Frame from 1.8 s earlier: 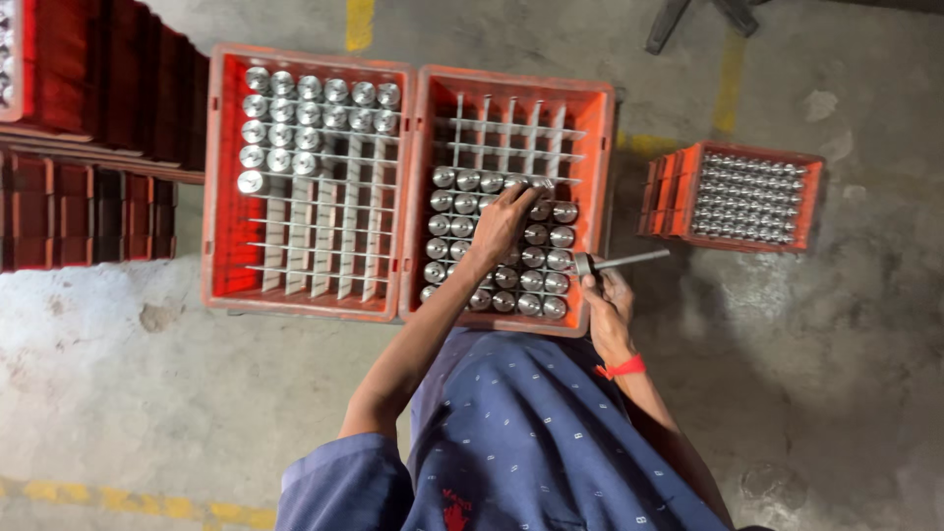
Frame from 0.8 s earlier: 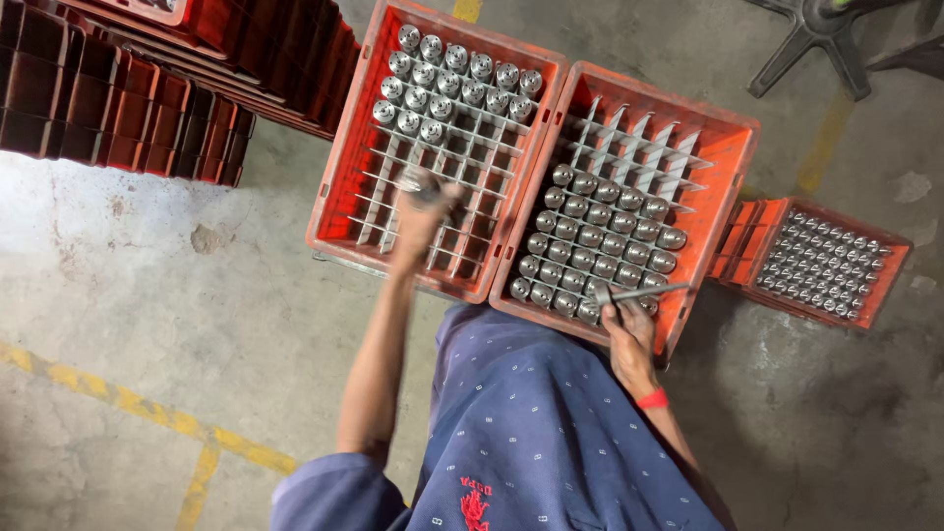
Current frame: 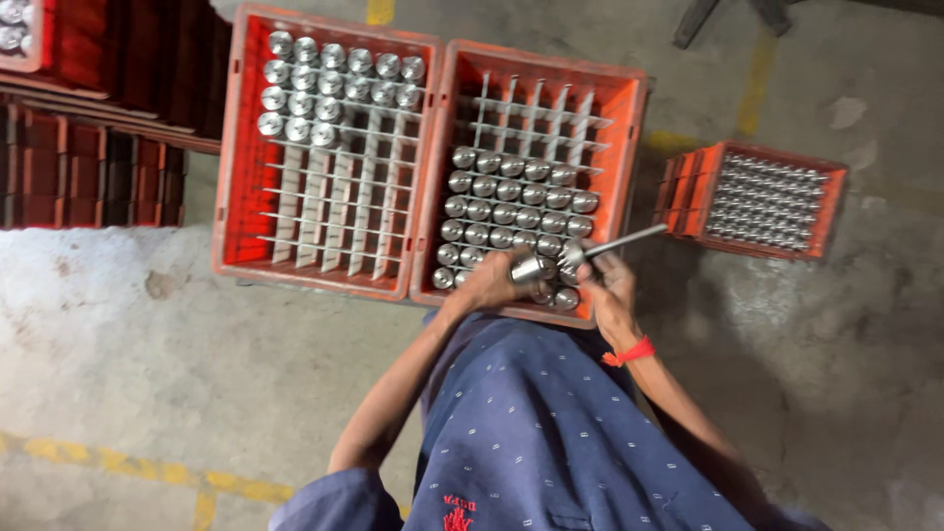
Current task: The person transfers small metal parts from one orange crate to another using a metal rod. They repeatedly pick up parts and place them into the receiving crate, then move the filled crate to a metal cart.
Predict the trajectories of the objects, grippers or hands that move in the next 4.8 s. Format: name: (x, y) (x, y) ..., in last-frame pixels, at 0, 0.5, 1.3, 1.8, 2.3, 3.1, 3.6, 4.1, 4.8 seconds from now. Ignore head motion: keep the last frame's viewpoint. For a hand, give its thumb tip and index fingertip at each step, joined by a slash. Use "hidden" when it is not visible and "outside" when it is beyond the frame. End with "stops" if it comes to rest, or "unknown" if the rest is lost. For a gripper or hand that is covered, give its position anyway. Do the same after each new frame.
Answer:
metal rod tool with round head: (605, 246) (642, 264) (591, 274) (538, 248) (561, 262) (640, 240) (608, 263) (571, 265) (532, 257)
shiny metal cylinder: (528, 268) (590, 178) stops
shiny metal cylinder: (325, 134) (325, 134) (310, 152) (484, 276) (508, 282) (498, 233) (468, 132) stops
shiny metal cylinder: (298, 130) (298, 130) (298, 130) (298, 130) (298, 130) (298, 130) (298, 130) (302, 132) (482, 283)
left hand: (542, 291)/(539, 262) (549, 195)/(553, 174) (330, 161)/(299, 144) (487, 288)/(480, 270) (509, 295)/(502, 261) (499, 250)/(488, 219) (446, 146)/(454, 129) (322, 136)/(299, 122) (486, 300)/(478, 276)
right hand: (579, 268)/(584, 243) (611, 277)/(617, 258) (561, 288)/(568, 267) (509, 278)/(513, 248) (535, 287)/(538, 260) (606, 260)/(609, 239) (579, 280)/(580, 262) (547, 283)/(551, 262) (508, 289)/(511, 262)

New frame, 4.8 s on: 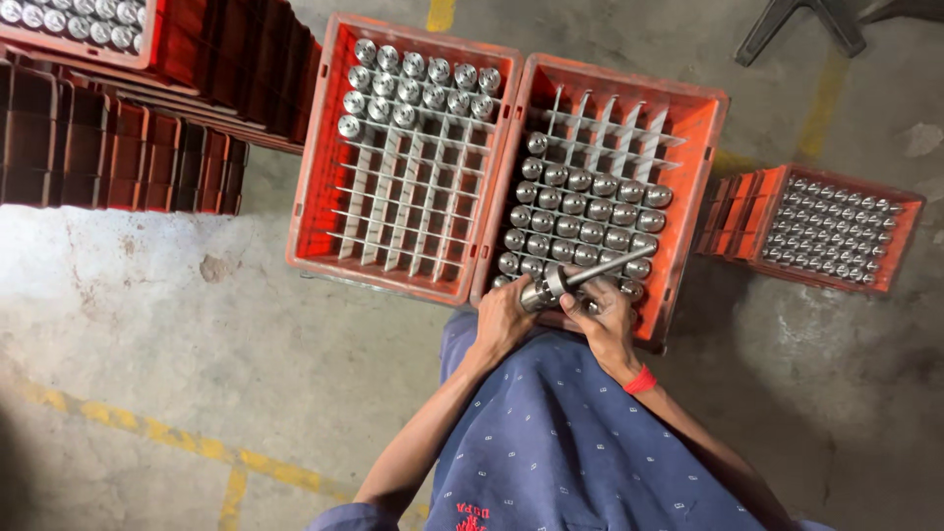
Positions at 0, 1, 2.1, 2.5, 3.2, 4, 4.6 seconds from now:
metal rod tool with round head: (590, 271) (664, 290) (597, 268) (605, 291) (700, 273) (643, 295) (611, 268)
shiny metal cylinder: (537, 294) (542, 119) stops
shiny metal cylinder: (350, 127) (350, 127) (508, 263) (555, 310) (550, 118) (548, 93) (548, 93)
shiny metal cylinder: (404, 115) (404, 115) (404, 115) (404, 115) (404, 115) (405, 116) (515, 247)
left hand: (536, 309)/(530, 285) (517, 155)/(541, 109) (520, 274)/(516, 250) (564, 330)/(558, 311) (546, 139)/(547, 91) (419, 117)/(394, 90) (539, 255)/(533, 244)
right hand: (564, 301)/(567, 274) (631, 302)/(637, 281) (568, 294)/(574, 266) (580, 319)/(581, 288) (665, 281)/(674, 261) (615, 311)/(622, 289) (579, 292)/(586, 267)

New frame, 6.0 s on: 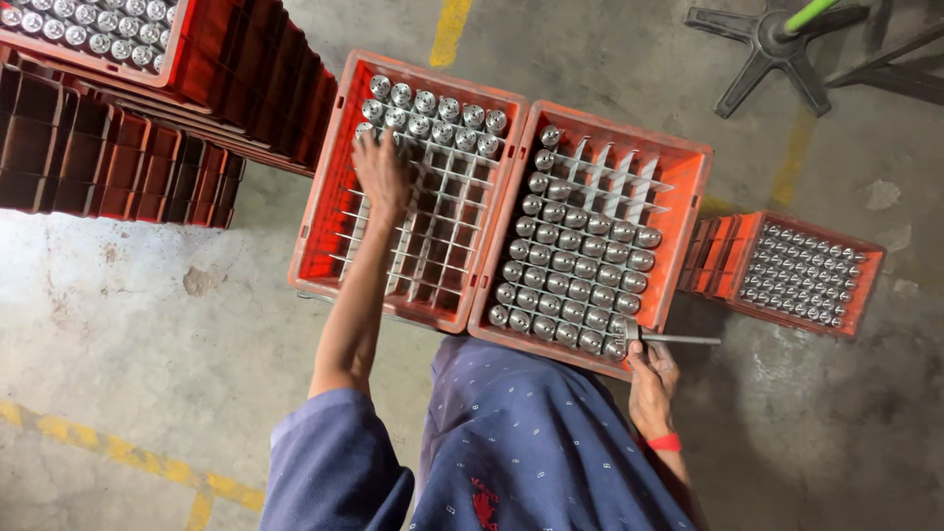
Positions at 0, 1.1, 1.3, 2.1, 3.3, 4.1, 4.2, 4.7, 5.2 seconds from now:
metal rod tool with round head: (661, 336) (596, 312) (598, 314) (660, 328) (597, 303) (670, 319) (659, 324) (637, 336) (621, 331)
shiny metal cylinder: (389, 142) (548, 328) (561, 333) (565, 167) stops
shiny metal cylinder: (364, 133) (364, 133) (364, 133) (364, 133) (539, 326) (566, 146) stops
shiny metal cylinder: (488, 145) (488, 145) (488, 145) (488, 145) (488, 145) (488, 145) (488, 145) (488, 145) (474, 158)
left hand: (411, 154)/(394, 119) (559, 346)/(552, 321) (575, 359)/(567, 331) (514, 175)/(528, 152) (545, 344)/(544, 323) (542, 164)/(570, 123) (543, 164)/(575, 131) (492, 156)/(472, 126) (468, 184)/(472, 151)
right hand: (631, 346)/(636, 332) (568, 335)/(572, 308) (577, 341)/(578, 314) (630, 337)/(638, 319) (569, 329)/(571, 302) (635, 329)/(646, 308) (626, 336)/(636, 316) (602, 345)/(614, 325) (591, 342)/(600, 322)

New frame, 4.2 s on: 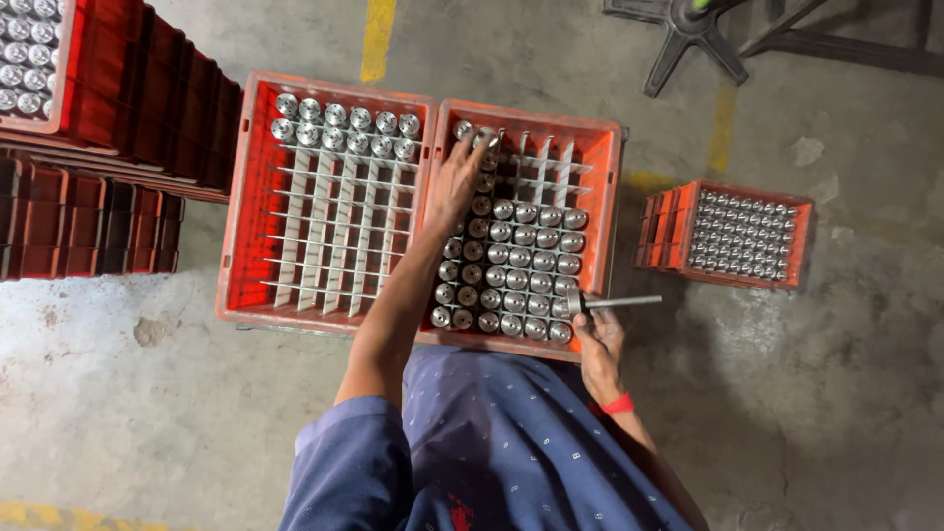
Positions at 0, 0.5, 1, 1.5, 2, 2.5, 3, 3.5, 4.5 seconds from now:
metal rod tool with round head: (605, 302) (586, 317) (571, 314) (540, 291) (563, 291) (622, 290) (602, 322) (576, 320) (561, 287)
shiny metal cylinder: (406, 149) (406, 149) (391, 164) (492, 314) (520, 319) (504, 186) stops
shiny metal cylinder: (409, 124) (409, 124) (409, 124) (409, 124) (409, 124) (409, 124) (409, 124) (411, 125) (510, 320)
left hand: (469, 162)/(492, 125) (419, 160)/(393, 134) (390, 190)/(391, 157) (503, 328)/(494, 309) (529, 340)/(525, 320) (488, 198)/(514, 170) (415, 142)/(393, 119) (421, 128)/(409, 113) (521, 340)/(520, 318)
right hand: (576, 318)/(583, 298) (555, 331)/(564, 310) (543, 330)/(550, 309) (512, 319)/(515, 291) (538, 322)/(539, 295) (596, 302)/(597, 285) (577, 333)/(580, 315) (546, 339)/(553, 315) (535, 315)/(534, 287)

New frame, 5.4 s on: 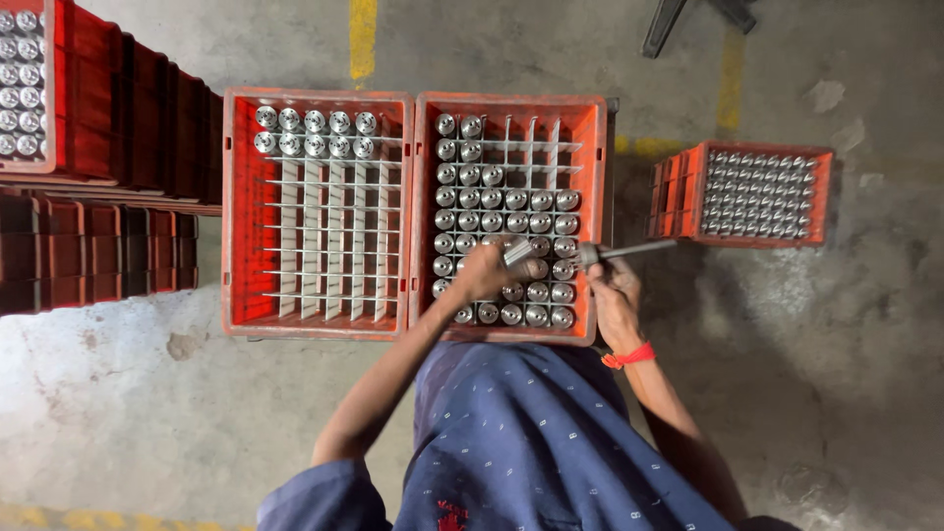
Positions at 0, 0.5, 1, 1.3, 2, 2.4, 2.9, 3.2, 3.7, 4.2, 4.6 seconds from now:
metal rod tool with round head: (619, 252) (604, 273) (582, 289) (574, 292) (561, 273) (576, 269) (620, 267) (612, 296) (603, 312) (544, 271) (568, 272)
shiny metal cylinder: (519, 255) (493, 152) stops
shiny metal cylinder: (363, 146) (363, 146) (368, 151) (353, 187) (505, 303) (527, 296) (491, 125) stops
shiny metal cylinder: (364, 122) (364, 122) (364, 122) (364, 122) (364, 122) (364, 122) (364, 122) (367, 125) (352, 141) (498, 302) (514, 309)
left hand: (535, 270)/(522, 243) (461, 158)/(456, 142) (392, 145)/(369, 132) (391, 192)/(369, 178) (504, 317)/(504, 291) (544, 315)/(531, 290) (478, 152)/(493, 111) (389, 128)/(380, 112) (382, 147)/(347, 133) (503, 319)/(496, 293) (532, 327)/(514, 295)
right hand: (591, 272)/(594, 247) (576, 289)/(577, 276) (558, 306)/(561, 290) (550, 309)/(552, 290) (534, 301)/(536, 276) (558, 295)/(556, 272) (591, 285)/(594, 265) (584, 310)/(587, 292) (577, 323)/(578, 308) (520, 301)/(520, 275) (545, 303)/(542, 280)

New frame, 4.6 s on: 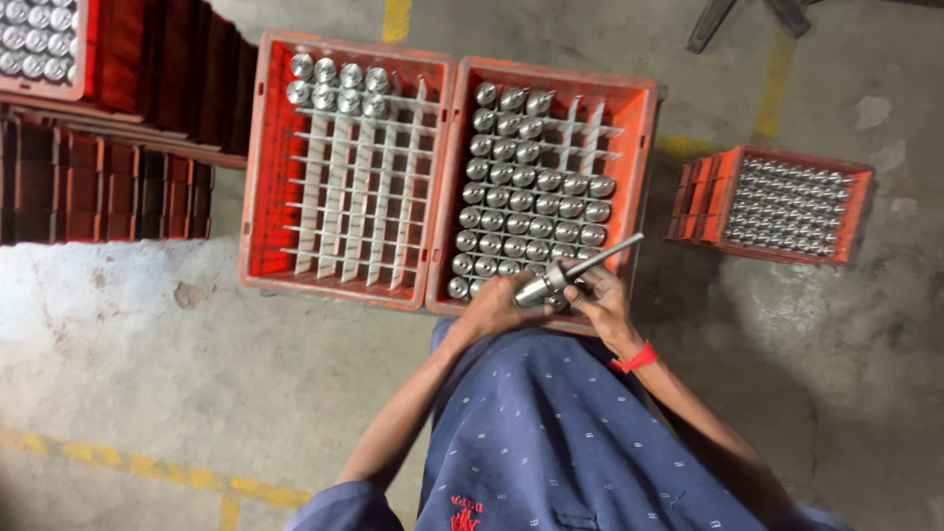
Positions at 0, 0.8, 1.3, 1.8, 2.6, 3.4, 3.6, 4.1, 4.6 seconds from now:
metal rod tool with round head: (590, 261) (633, 285) (607, 293) (576, 262) (626, 270) (642, 286) (626, 290) (606, 293) (565, 271)
shiny metal cylinder: (533, 292) (554, 156) stops
shiny metal cylinder: (375, 105) (375, 105) (376, 105) (480, 253) (546, 281) (582, 160) stops
shiny metal cylinder: (350, 102) (350, 102) (350, 102) (350, 102) (350, 102) (350, 102) (350, 102) (360, 148) (517, 295)
left hand: (547, 312)/(532, 279) (443, 141)/(435, 118) (403, 96)/(375, 88) (496, 266)/(492, 244) (550, 301)/(542, 277) (407, 134)/(391, 94) (371, 111)/(333, 84) (392, 158)/(361, 137) (532, 314)/(523, 291)
right hand: (563, 290)/(563, 266) (601, 300)/(608, 279) (580, 308)/(588, 289) (548, 287)/(551, 265) (601, 286)/(606, 263) (610, 301)/(618, 277) (597, 303)/(603, 283) (578, 309)/(583, 289) (539, 301)/(540, 271)

